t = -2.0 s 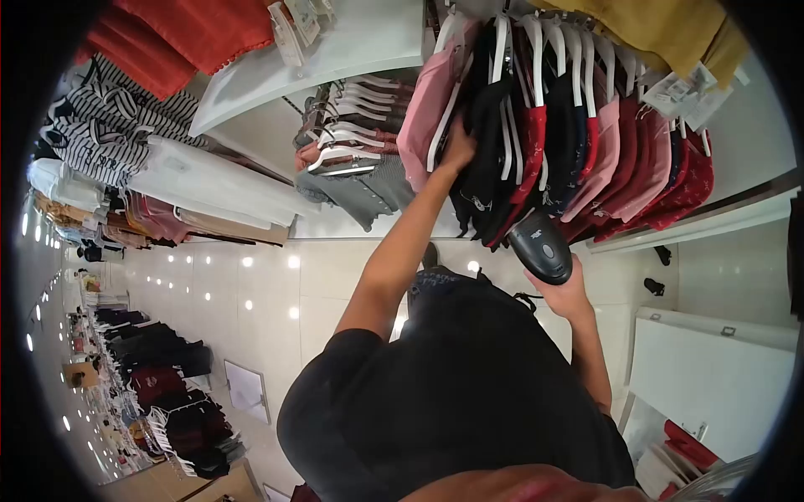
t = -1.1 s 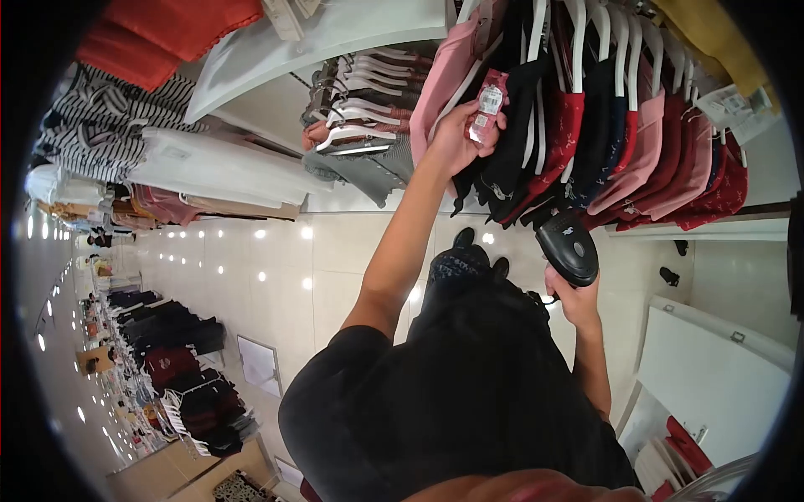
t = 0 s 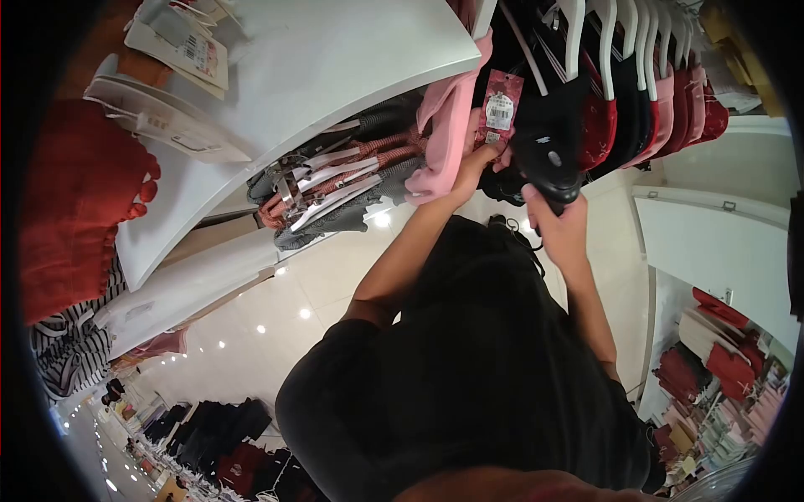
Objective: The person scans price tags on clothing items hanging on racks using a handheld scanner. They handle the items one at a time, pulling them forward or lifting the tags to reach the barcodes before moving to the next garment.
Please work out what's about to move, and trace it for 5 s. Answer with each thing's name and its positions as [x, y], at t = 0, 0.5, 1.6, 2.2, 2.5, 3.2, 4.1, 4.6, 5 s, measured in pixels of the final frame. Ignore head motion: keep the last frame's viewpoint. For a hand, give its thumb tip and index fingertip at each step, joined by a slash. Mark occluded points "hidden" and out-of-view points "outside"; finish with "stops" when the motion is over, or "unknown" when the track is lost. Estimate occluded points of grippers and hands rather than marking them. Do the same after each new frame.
black handheld barcode scanner: [549, 166] [550, 155] [603, 209] [603, 191] [629, 179] [644, 181] [656, 179] stops
pink price tag: [501, 104] [503, 100] [511, 117] hidden hidden hidden hidden hidden hidden
black top on white hanger: [553, 113] [556, 108] [545, 128] [516, 105] [492, 115] [475, 124] stops
red patterned top on white hanger: [597, 129] [597, 129] [597, 129] [597, 129] [589, 124] [557, 122] [568, 127] [532, 126] [507, 118]
black top on white hanger: [629, 125] [629, 125] [629, 125] [629, 125] [624, 124] [613, 120] [618, 115] [619, 121] [620, 113]
left hand: [500, 150]/[502, 125] [504, 141]/[508, 113] [528, 228]/[523, 227] [559, 185]/[546, 148] [546, 177]/[527, 136] [555, 145]/[549, 126] [591, 177]/[582, 138] [570, 147]/[577, 130] [542, 72]/[525, 51]
right hand: [525, 192]/[529, 195] [529, 186]/[531, 178] [574, 227]/[577, 215] [588, 219]/[586, 190] [610, 201]/[611, 175] [625, 201]/[626, 171] [636, 197]/[639, 170] stops

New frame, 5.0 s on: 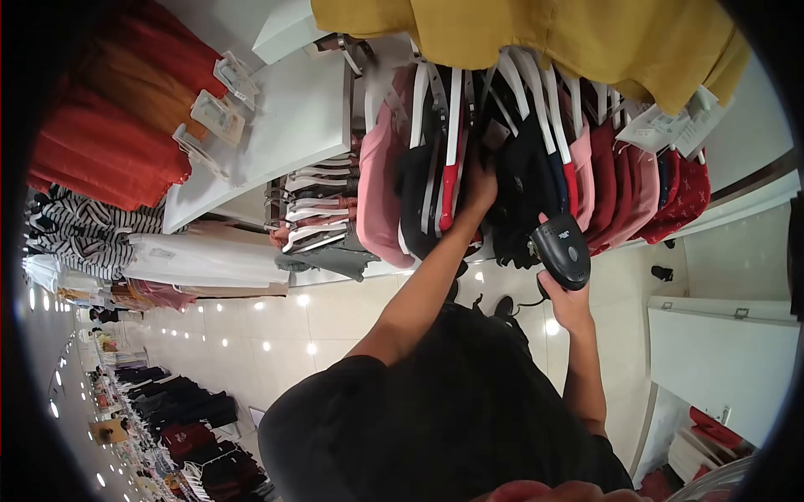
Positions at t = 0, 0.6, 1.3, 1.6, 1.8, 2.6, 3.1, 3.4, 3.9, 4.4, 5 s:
black handheld barcode scanner: [563, 251] [565, 240] [514, 219] [498, 200] [501, 206] [549, 272] [590, 288] [605, 293] [582, 256] [566, 244] [598, 257]
red patterned top on white hanger: [448, 195] [424, 198] [433, 201] [422, 192] [421, 194] [455, 201] stops
black top on white hanger: [520, 182] [523, 183] [526, 172] [522, 160] [522, 164] [501, 185] [483, 170] [491, 186] [483, 180] [482, 182] [495, 189]
white barcode tag: [495, 134] [482, 143] [493, 157] [486, 153] [485, 155] hidden hidden hidden hidden hidden hidden
red patterned top on white hanger: [570, 188] [570, 188] [570, 188] [570, 188] [570, 188] [570, 188] [570, 188] [570, 188] [509, 185] [509, 184] [522, 191]
left hand: [492, 155]/[480, 136] [476, 149]/[486, 148] [498, 172]/[497, 154] [483, 169]/[496, 158] [479, 171]/[496, 157] [504, 281]/[516, 281] [469, 212]/[483, 200] [518, 263]/[523, 251] [524, 244]/[508, 201] [532, 251]/[510, 193] [550, 241]/[523, 194]
right hand: [540, 273]/[545, 246] [540, 260]/[547, 230] [492, 241]/[492, 228] [477, 223]/[483, 220] [480, 231]/[488, 231] [517, 286]/[520, 275] [563, 296]/[567, 275] [581, 303]/[585, 278] [558, 279]/[563, 256] [544, 268]/[547, 253] [584, 285]/[584, 267]

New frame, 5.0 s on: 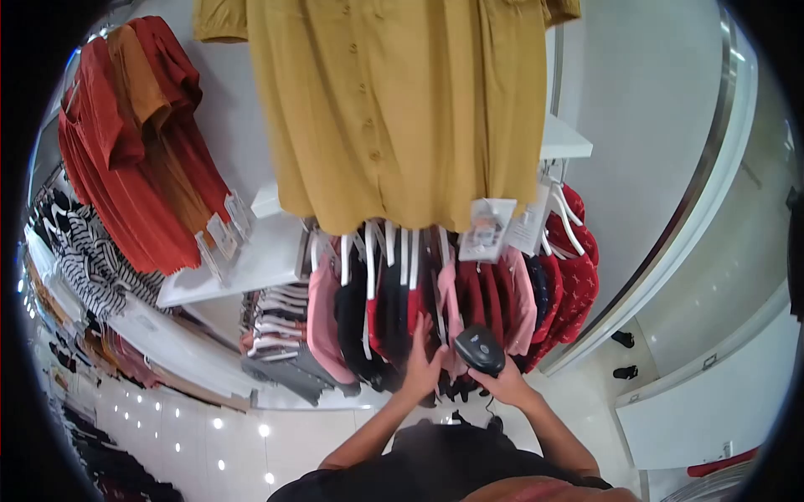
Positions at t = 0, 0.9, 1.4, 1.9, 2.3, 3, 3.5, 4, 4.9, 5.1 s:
black handheld barcode scanner: [480, 351] [563, 349] [559, 343] [533, 336] [606, 293] [648, 329] [617, 287] [553, 314] [670, 380] [664, 397]
large plastic-sleeved picture tag: [486, 230] [486, 230] [486, 230] [486, 230] [496, 230] [503, 237] [510, 240] [489, 238] [470, 236] [470, 236]
left hand: [445, 348]/[419, 314] [479, 346]/[464, 329] [496, 324]/[503, 319] [463, 307]/[451, 295] [479, 261]/[480, 260] [489, 270]/[492, 273] [496, 272]/[497, 275] [466, 273]/[465, 275] [535, 332]/[522, 311] [534, 330]/[521, 308]
right hand: [470, 374]/[469, 361] [552, 372]/[547, 353] [546, 366]/[538, 343] [524, 359]/[516, 346] [583, 318]/[588, 301] [646, 350]/[654, 351] [582, 315]/[579, 284] [540, 344]/[539, 325] [668, 399]/[669, 393] [655, 399]/[649, 408]

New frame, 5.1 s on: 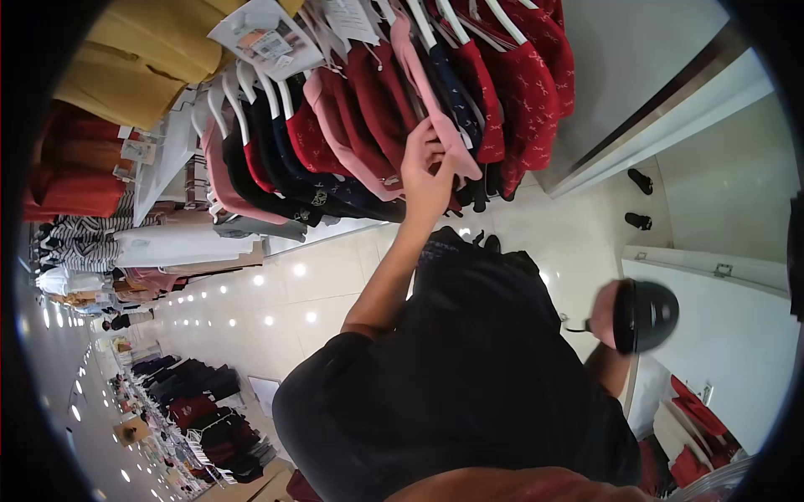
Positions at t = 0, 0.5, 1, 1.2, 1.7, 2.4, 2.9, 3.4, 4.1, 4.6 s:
black handheld barcode scanner: [643, 316] [555, 174] [529, 113] [554, 94] [555, 89] [551, 90] [520, 93] [508, 102] [476, 103] [504, 154]
pink top on white hanger: [437, 110] [429, 117] [412, 119] [397, 124] [406, 123] [434, 98] [427, 97] [421, 110] [405, 111] [405, 116]
navy patterned top on white hanger: [457, 94] [457, 94] [457, 94] [457, 94] [457, 94] [477, 67] [457, 62] [455, 59] [427, 52] [418, 88]
left hand: [452, 150]/[432, 119] [424, 152]/[431, 146] [388, 165]/[401, 158] [366, 177]/[376, 167] [397, 187]/[402, 184] [504, 120]/[475, 90] [467, 99]/[440, 85] [450, 71]/[432, 68] [448, 92]/[454, 85] [458, 108]/[468, 108]
right hand: [627, 313]/[619, 318] [546, 213]/[518, 189] [517, 146]/[516, 118] [543, 124]/[540, 98] [555, 121]/[547, 108] [553, 120]/[542, 104] [519, 128]/[509, 110] [504, 135]/[499, 119] [471, 127]/[475, 113] [499, 185]/[503, 170]

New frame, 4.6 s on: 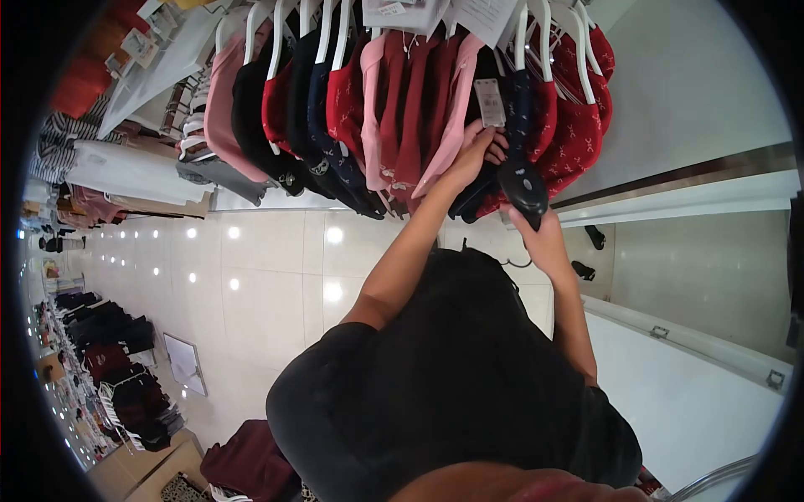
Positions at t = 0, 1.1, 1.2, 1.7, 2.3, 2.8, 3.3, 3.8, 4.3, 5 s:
black handheld barcode scanner: [524, 188] [452, 344] [382, 324] [174, 299] [136, 243] [110, 223] [97, 230] [101, 216] [103, 194] [103, 189]
pink top on white hanger: [452, 119] [474, 141] [474, 141] [474, 141] hidden hidden hidden hidden hidden hidden
navy patterned top on white hanger: [516, 110] [427, 220] [427, 220] hidden hidden hidden hidden hidden hidden hidden
left hand: [493, 130]/[501, 133] [403, 300]/[409, 297] [359, 301]/[365, 297] [225, 331]/[230, 326] [153, 284]/[156, 281] [135, 265]/[135, 261] [112, 222]/[115, 217] [105, 172]/[110, 162] [102, 176]/[105, 177] [102, 184]/[103, 187]
right hand: [512, 214]/[516, 201] [462, 374]/[439, 359] [398, 355]/[376, 344] [180, 310]/[184, 311] [138, 251]/[141, 254] [111, 230]/[113, 233] [97, 242]/[99, 242] [100, 229]/[103, 227] [103, 208]/[104, 206] [102, 205]/[105, 202]

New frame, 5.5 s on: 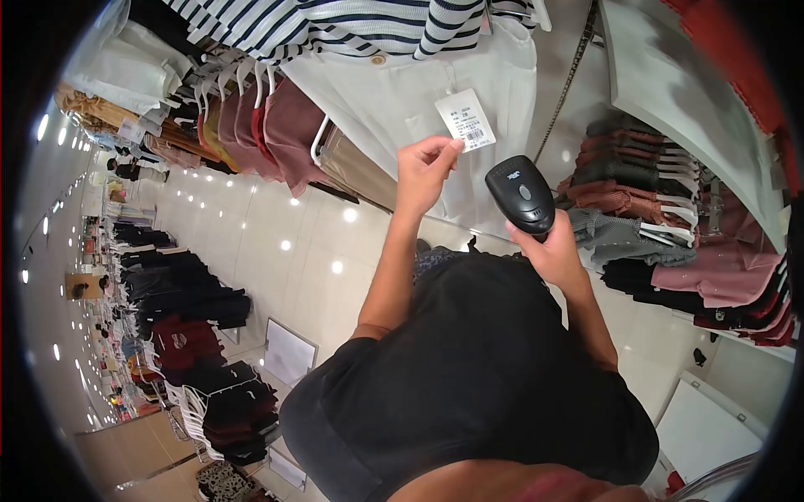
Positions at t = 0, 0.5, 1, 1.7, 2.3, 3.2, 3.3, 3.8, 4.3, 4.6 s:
black handheld barcode scanner: [520, 196] [489, 204] [397, 183] [237, 201] [195, 179] [162, 186] [160, 187] [156, 172] [153, 158] [150, 160]
left hand: [459, 142]/[462, 150] [445, 164]/[456, 168] [369, 213]/[374, 214] [257, 245]/[259, 249] [204, 209]/[209, 208] [171, 214]/[172, 216] [168, 213]/[168, 215] [158, 192]/[160, 191] [158, 177]/[160, 175] [155, 176]/[155, 174]
right hand: [512, 228]/[517, 221] [485, 235]/[488, 229] [398, 209]/[398, 209] [240, 216]/[244, 217] [197, 191]/[197, 191] [163, 196]/[164, 194] [161, 197]/[162, 195] [156, 180]/[156, 180] [152, 165]/[153, 166] [150, 167]/[151, 167]

